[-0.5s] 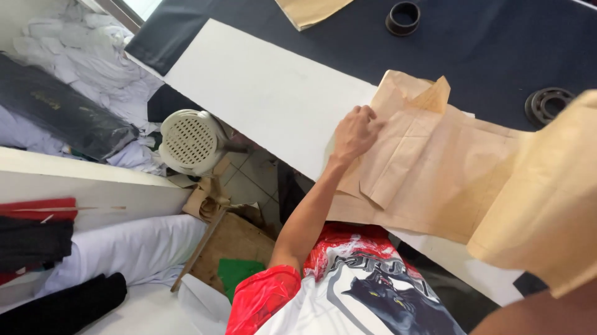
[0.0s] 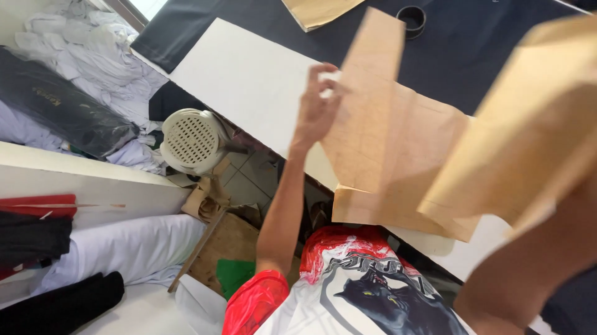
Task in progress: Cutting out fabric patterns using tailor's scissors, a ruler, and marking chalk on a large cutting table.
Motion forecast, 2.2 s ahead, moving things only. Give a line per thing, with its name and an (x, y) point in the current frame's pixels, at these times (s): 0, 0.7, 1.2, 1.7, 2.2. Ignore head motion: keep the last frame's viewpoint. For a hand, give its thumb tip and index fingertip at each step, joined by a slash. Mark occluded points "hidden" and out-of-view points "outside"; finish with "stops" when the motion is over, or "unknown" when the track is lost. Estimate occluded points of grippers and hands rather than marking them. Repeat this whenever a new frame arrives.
stack of brown paper patterns: (434, 158) (343, 136) (365, 146) (362, 140) (331, 138)
left hand: (341, 99)/(340, 76) (200, 110)/(255, 122) (273, 142)/(265, 138) (294, 145)/(290, 138) (272, 129)/(286, 135)
right hand: (552, 119)/(546, 116) (408, 151)/(414, 130) (455, 161)/(466, 164) (409, 126)/(417, 122) (376, 114)/(386, 106)

